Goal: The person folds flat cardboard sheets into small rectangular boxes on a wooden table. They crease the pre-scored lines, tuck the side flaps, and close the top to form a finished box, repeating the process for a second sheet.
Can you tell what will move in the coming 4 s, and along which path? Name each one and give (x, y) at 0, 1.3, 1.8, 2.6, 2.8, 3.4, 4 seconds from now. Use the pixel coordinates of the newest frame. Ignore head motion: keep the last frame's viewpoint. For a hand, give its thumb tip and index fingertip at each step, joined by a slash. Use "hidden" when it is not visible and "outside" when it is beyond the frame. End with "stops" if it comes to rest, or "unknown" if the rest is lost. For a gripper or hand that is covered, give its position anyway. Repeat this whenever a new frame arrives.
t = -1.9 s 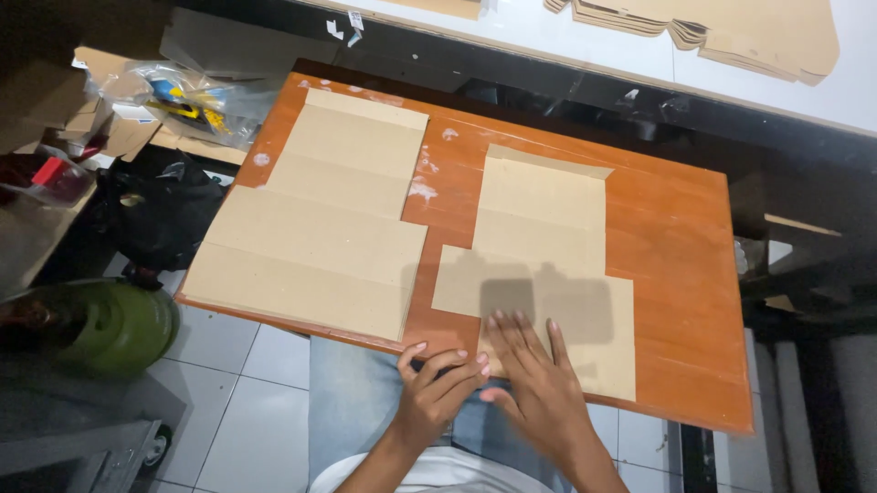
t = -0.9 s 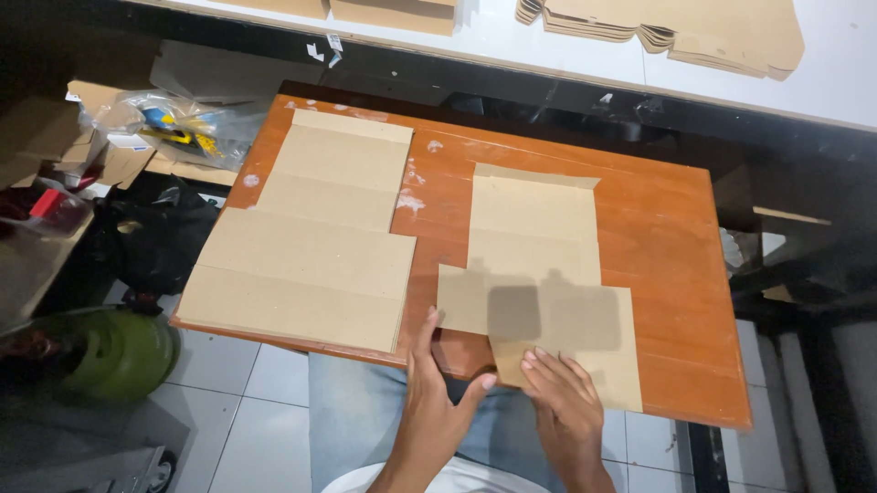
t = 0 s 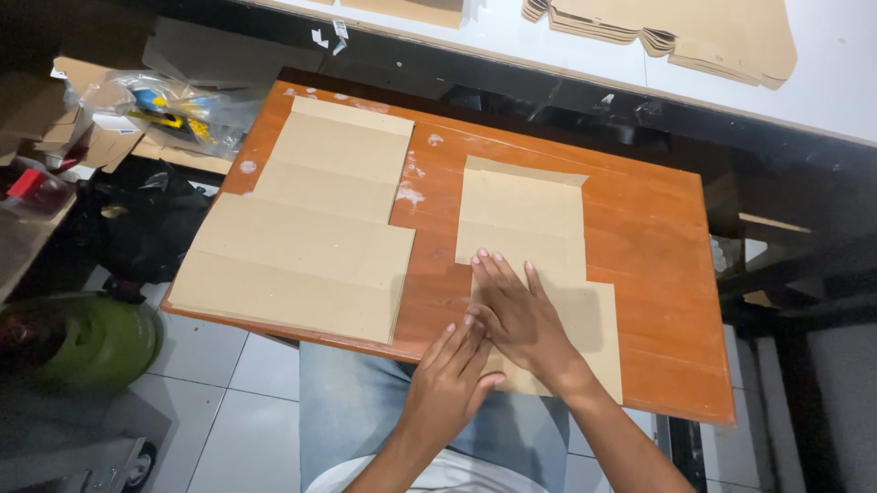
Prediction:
brown cardboard box blank: (528, 277) (523, 302) stops
left hand: (507, 375)/(492, 333) (496, 333)/(474, 281) (493, 337)/(479, 290) (495, 335)/(481, 292) (492, 307)/(473, 300) (511, 275)/(483, 237) (517, 297)/(485, 250)
right hand: (471, 309)/(471, 262) (522, 418)/(481, 359) (488, 329)/(470, 287) (471, 226)/(474, 187) (471, 223)/(477, 184) (487, 213)/(489, 187) (446, 236)/(459, 198)

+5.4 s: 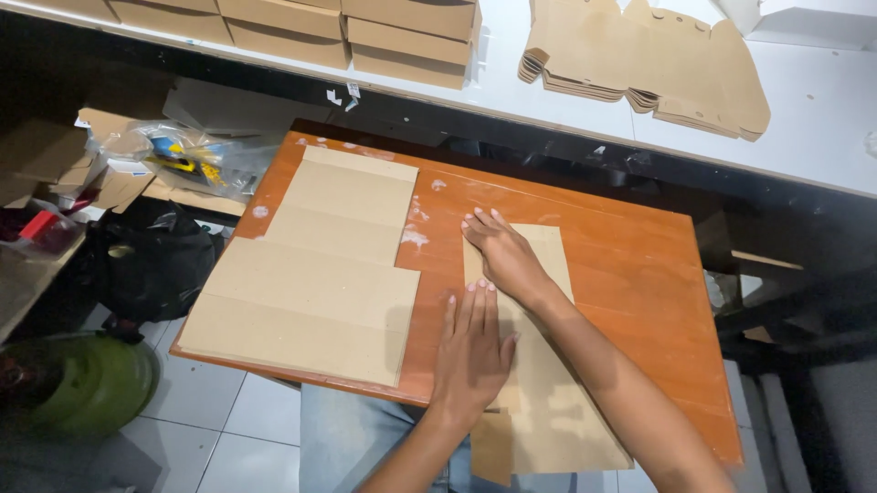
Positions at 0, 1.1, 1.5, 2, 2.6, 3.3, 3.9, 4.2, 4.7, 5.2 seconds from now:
right hand: (487, 245)/(462, 225) (540, 251)/(562, 220) (547, 244)/(552, 214) (527, 249)/(532, 223) (531, 256)/(539, 212) (536, 249)/(539, 218) (539, 325)/(539, 295) (540, 332)/(563, 277) (548, 331)/(569, 295) (553, 312)/(579, 275)

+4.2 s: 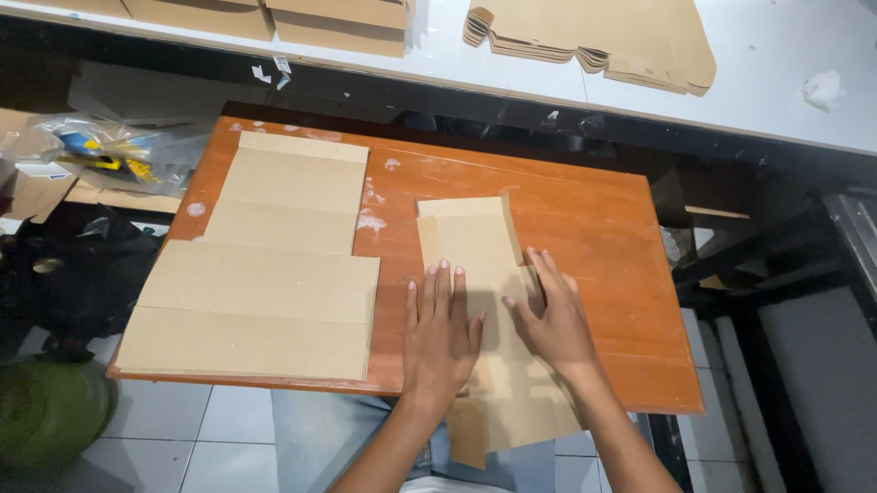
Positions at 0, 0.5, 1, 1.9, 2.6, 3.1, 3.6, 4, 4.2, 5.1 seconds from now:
brown cardboard box blank: (489, 314) (492, 312) (492, 310) (491, 311) (493, 314) (493, 313) (487, 312) (481, 303) (482, 304) (481, 290)
left hand: (486, 313)/(461, 271) (486, 312)/(463, 271) (485, 309)/(462, 272) (478, 312)/(460, 271) (480, 311)/(467, 275) (479, 307)/(468, 275) (506, 335)/(507, 310) (498, 319)/(496, 299) (498, 317)/(495, 300) (504, 308)/(493, 288)
right hand: (506, 306)/(524, 249) (514, 304)/(532, 266) (517, 284)/(540, 244) (539, 356)/(565, 316) (538, 336)/(563, 312) (544, 338)/(574, 307) (517, 346)/(520, 318) (525, 354)/(517, 317) (537, 398)/(526, 355) (525, 377)/(523, 368)

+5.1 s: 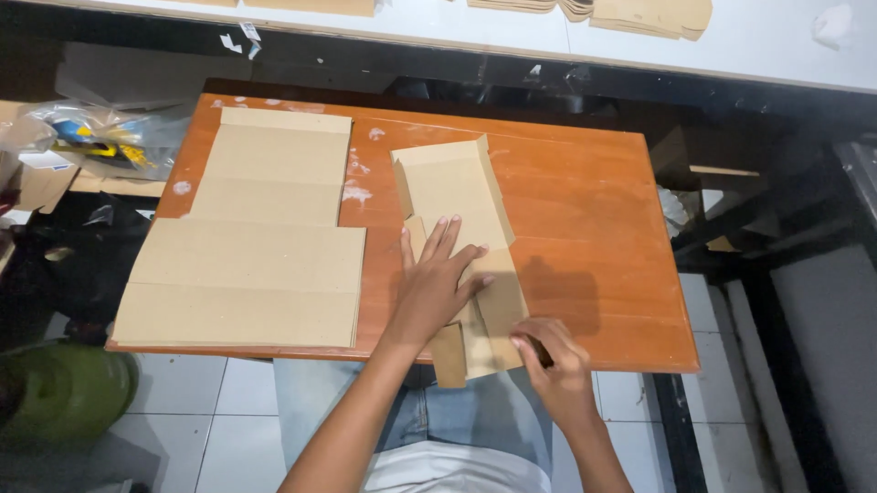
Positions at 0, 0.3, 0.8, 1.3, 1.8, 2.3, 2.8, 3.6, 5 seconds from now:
brown cardboard box blank: (470, 257) (469, 255) (471, 258) (467, 258) (457, 261) (456, 252) (446, 247) (464, 248) (468, 255)
left hand: (492, 275)/(483, 256) (490, 272)/(482, 258) (445, 246)/(464, 229) (461, 338)/(449, 284) (479, 357)/(463, 290) (437, 309)/(413, 287) (410, 301)/(408, 241) (427, 284)/(408, 253) (406, 257)/(419, 207)
right hand: (515, 341)/(514, 333) (517, 348)/(518, 306) (548, 399)/(545, 405) (522, 372)/(539, 367) (522, 348)/(509, 283) (526, 277)/(522, 241) (517, 287)/(488, 246) (502, 272)/(500, 231) (502, 262)/(545, 204)

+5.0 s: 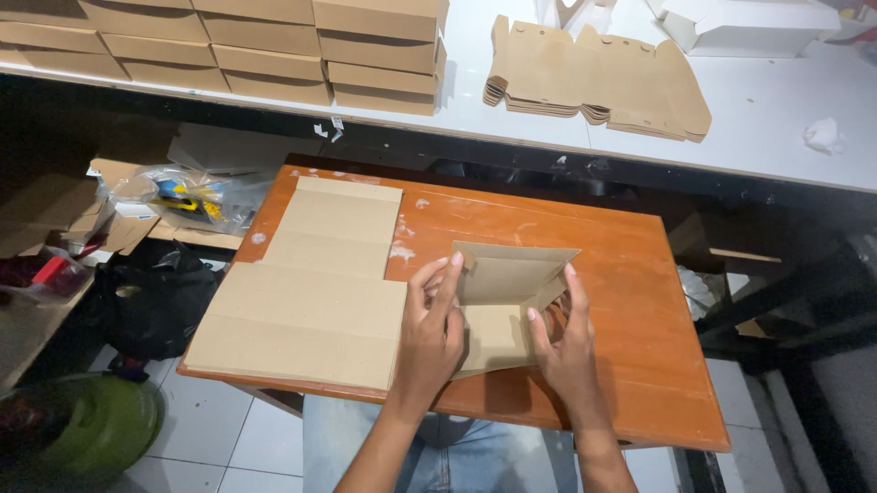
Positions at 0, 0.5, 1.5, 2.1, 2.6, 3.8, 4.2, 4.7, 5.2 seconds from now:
brown cardboard box blank: (500, 304) (495, 313) (479, 317) (477, 324) (479, 337) (482, 341) (484, 339) (480, 337) (487, 340)
left hand: (446, 302)/(462, 258) (451, 302)/(439, 284) (418, 281)/(426, 256) (397, 303)/(438, 273) (419, 372)/(449, 360) (440, 394)/(448, 378) (435, 390)/(438, 364) (445, 389)/(437, 364) (445, 391)/(442, 357)
right hand: (530, 314)/(569, 265) (547, 318)/(560, 288) (511, 379)/(531, 306) (522, 355)/(523, 314) (527, 357)/(524, 349) (559, 362)/(553, 355) (554, 362)/(551, 362) (538, 381)/(535, 352) (519, 377)/(500, 304)

